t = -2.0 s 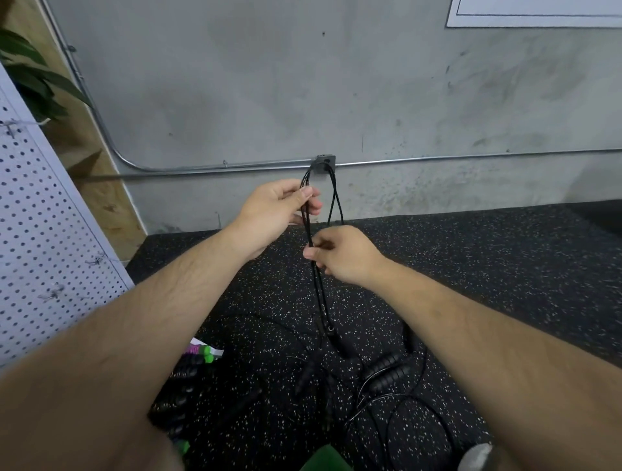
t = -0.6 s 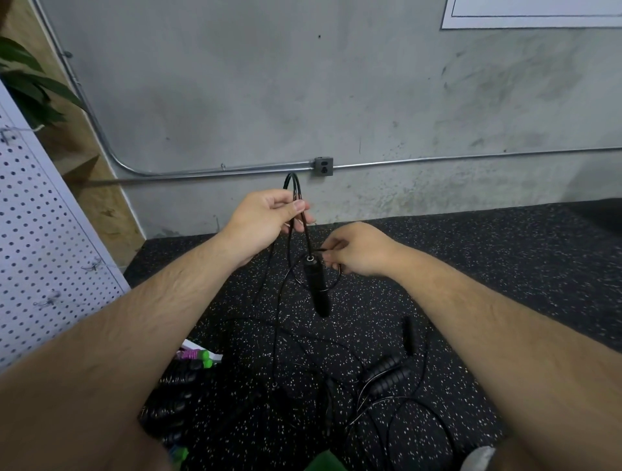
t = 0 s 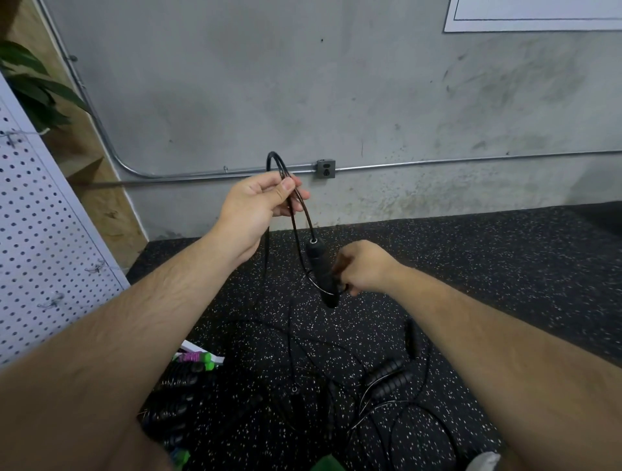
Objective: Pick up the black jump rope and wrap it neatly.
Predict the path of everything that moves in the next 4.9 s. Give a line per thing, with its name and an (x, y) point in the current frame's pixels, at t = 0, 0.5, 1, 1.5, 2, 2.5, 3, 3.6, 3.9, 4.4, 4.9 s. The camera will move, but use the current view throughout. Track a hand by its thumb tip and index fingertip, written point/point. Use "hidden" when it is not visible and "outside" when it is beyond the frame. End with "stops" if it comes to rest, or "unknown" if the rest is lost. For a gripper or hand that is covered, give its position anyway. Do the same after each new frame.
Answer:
black jump rope with foam handles: (319, 264) (300, 261) (334, 270) (327, 256) (348, 272) (333, 288) (331, 274) (334, 294) (347, 257) (343, 276) (346, 309)
left hand: (288, 185)/(299, 185) (292, 185)/(300, 187) (283, 185)/(294, 191) (286, 194)/(297, 198) (294, 194)/(307, 197) (282, 168)/(299, 169) (296, 183)/(307, 197) (307, 194)/(315, 201) (325, 259)/(329, 259) (308, 211)/(317, 211) (314, 218)/(320, 227)
right hand: (352, 279)/(339, 276) (302, 267)/(309, 252) (334, 226)/(331, 226) (314, 227)/(318, 213) (320, 232)/(318, 225) (289, 245)/(294, 238) (302, 217)/(303, 225) (299, 252)/(301, 255) (329, 201)/(331, 206) (316, 229)/(317, 230) (311, 260)/(311, 262)

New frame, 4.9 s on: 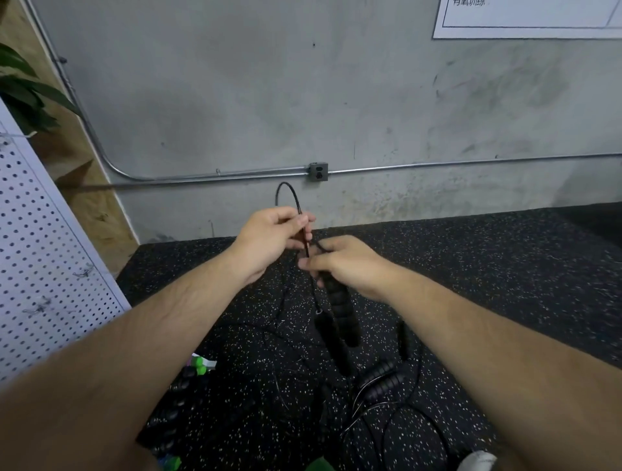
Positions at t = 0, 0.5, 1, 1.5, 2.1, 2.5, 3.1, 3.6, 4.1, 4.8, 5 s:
black jump rope with foam handles: (337, 311) (317, 279) (320, 278) (304, 270) (309, 241) (303, 248) (304, 240) (304, 238) (286, 238) (256, 205) (244, 208)
left hand: (305, 220)/(311, 230) (307, 240)/(310, 236) (313, 242)/(314, 247) (300, 231)/(300, 231) (294, 219)/(294, 221) (294, 269)/(299, 212) (282, 257)/(283, 221) (299, 257)/(311, 210) (283, 256)/(296, 209) (248, 217)/(249, 175) (236, 226)/(242, 182)
right hand: (302, 263)/(302, 265) (309, 218)/(305, 225) (325, 218)/(308, 220) (299, 237)/(298, 229) (303, 271)/(332, 216) (315, 272)/(314, 227) (318, 260)/(325, 217) (305, 255)/(320, 217) (282, 257)/(302, 211) (184, 280)/(183, 290) (214, 274)/(218, 288)

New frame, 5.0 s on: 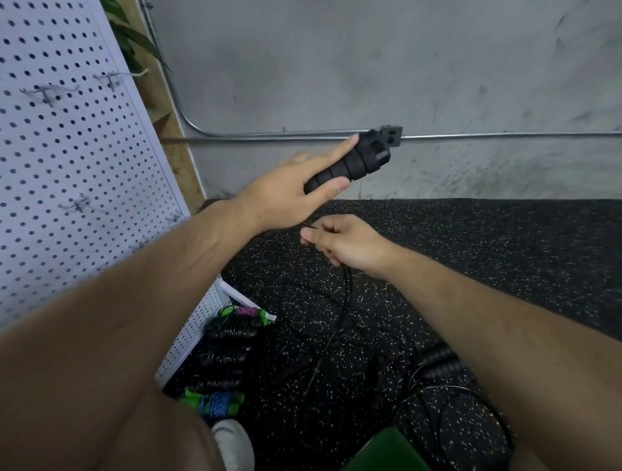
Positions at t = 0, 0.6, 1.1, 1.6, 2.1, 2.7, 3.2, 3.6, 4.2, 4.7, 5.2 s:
black jump rope with foam handles: (350, 163) (375, 218) (389, 222) (403, 241) (408, 201) (396, 226) (430, 241) (405, 208) (412, 245) (453, 214) (403, 191)
left hand: (344, 181)/(354, 132) (369, 237)/(401, 194) (380, 241)/(377, 195) (393, 263)/(404, 212) (402, 225)/(394, 173) (378, 245)/(381, 202) (426, 264)/(426, 212) (397, 234)/(388, 186) (403, 262)/(406, 216) (445, 246)/(449, 178) (385, 217)/(389, 164)
right hand: (307, 231)/(309, 246) (401, 222)/(414, 235) (426, 219)/(428, 225) (452, 191)/(444, 195) (412, 231)/(404, 254) (444, 209)/(449, 224) (445, 226)/(432, 226) (400, 255)/(398, 276) (442, 217)/(439, 218) (448, 212)/(446, 241) (405, 257)/(418, 276)

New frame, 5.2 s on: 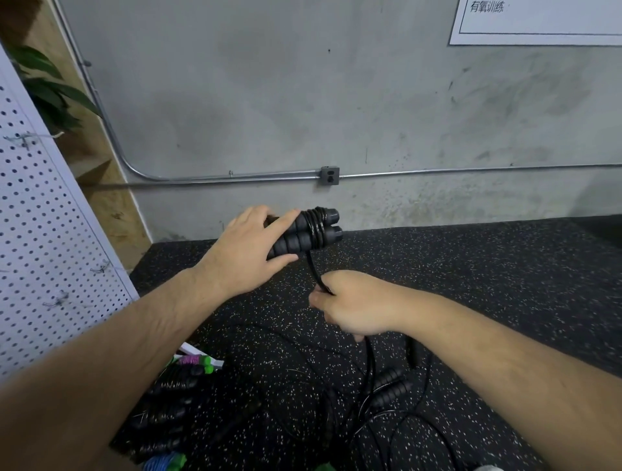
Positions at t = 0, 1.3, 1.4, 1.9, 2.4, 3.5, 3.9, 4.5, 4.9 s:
black jump rope with foam handles: (305, 233) (309, 238) (308, 243) (339, 285) (326, 240) (289, 285) (316, 311) (317, 254) (309, 265)
left hand: (295, 256)/(296, 209) (301, 261)/(296, 217) (296, 265)/(295, 221) (321, 303)/(334, 257) (313, 269)/(309, 223) (278, 314)/(278, 272) (300, 333)/(312, 294) (302, 277)/(301, 234) (290, 290)/(300, 253)
right hand: (307, 292)/(321, 308) (307, 295)/(308, 310) (311, 292)/(313, 308) (344, 238)/(345, 241) (323, 272)/(315, 284) (277, 323)/(293, 341) (317, 267)/(323, 275) (308, 298)/(315, 315) (290, 293)/(309, 308)

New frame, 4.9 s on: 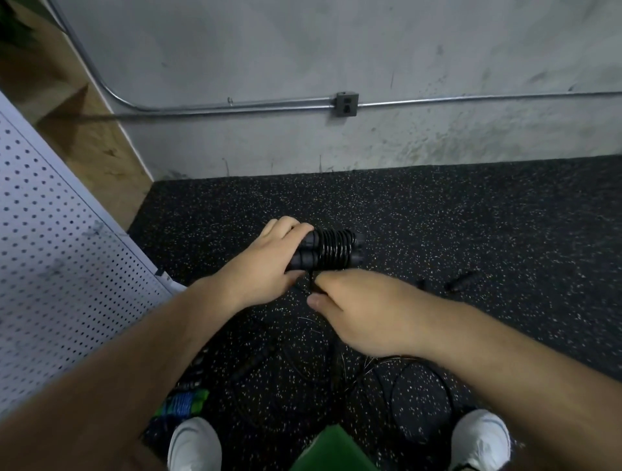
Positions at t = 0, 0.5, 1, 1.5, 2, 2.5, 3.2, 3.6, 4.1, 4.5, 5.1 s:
black jump rope with foam handles: (326, 250) (371, 282) (315, 199) (316, 184) (302, 189) (302, 189) (308, 195) (310, 194) (308, 190) (309, 188) (312, 194)
left hand: (303, 270)/(315, 228) (339, 310)/(348, 228) (315, 228)/(289, 186) (312, 211)/(314, 192) (289, 201)/(305, 192) (287, 199)/(302, 177) (293, 205)/(307, 183) (293, 203)/(307, 184) (295, 199)/(313, 184) (295, 198)/(312, 180) (300, 203)/(315, 183)
right hand: (305, 297)/(327, 314) (357, 235)/(358, 240) (307, 257)/(300, 258) (311, 233)/(321, 186) (360, 198)/(361, 143) (367, 248)/(339, 212) (336, 250)/(330, 231) (326, 240)/(327, 235) (353, 216)/(358, 216) (347, 233)/(341, 233) (334, 236)/(327, 221)

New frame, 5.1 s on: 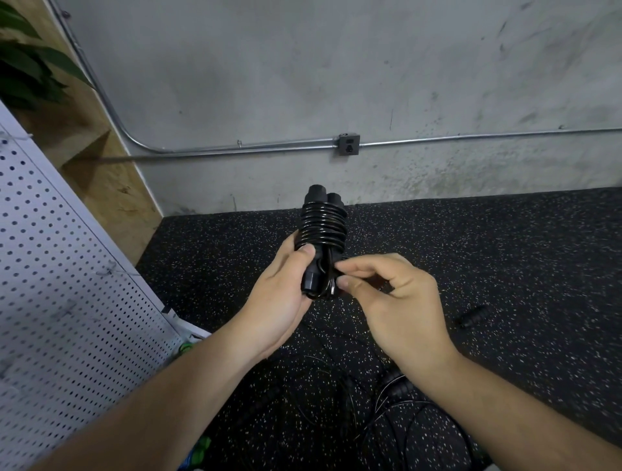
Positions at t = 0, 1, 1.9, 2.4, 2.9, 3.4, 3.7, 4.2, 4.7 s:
black jump rope with foam handles: (322, 239) (334, 284) (350, 298) (304, 282) (213, 310) (179, 394) (182, 390) (201, 393) (184, 390)
left hand: (310, 247)/(324, 227) (331, 267)/(336, 252) (320, 273)/(333, 267) (273, 261)/(276, 239) (197, 330)/(201, 288) (155, 413)/(162, 376) (162, 408)/(165, 376) (200, 404)/(197, 379) (308, 417)/(314, 387)
right hand: (344, 280)/(337, 266) (352, 267)/(350, 267) (351, 252)/(355, 245) (307, 304)/(295, 258) (208, 331)/(205, 288) (180, 410)/(183, 371) (185, 399)/(180, 370) (207, 398)/(207, 373) (318, 415)/(317, 392)

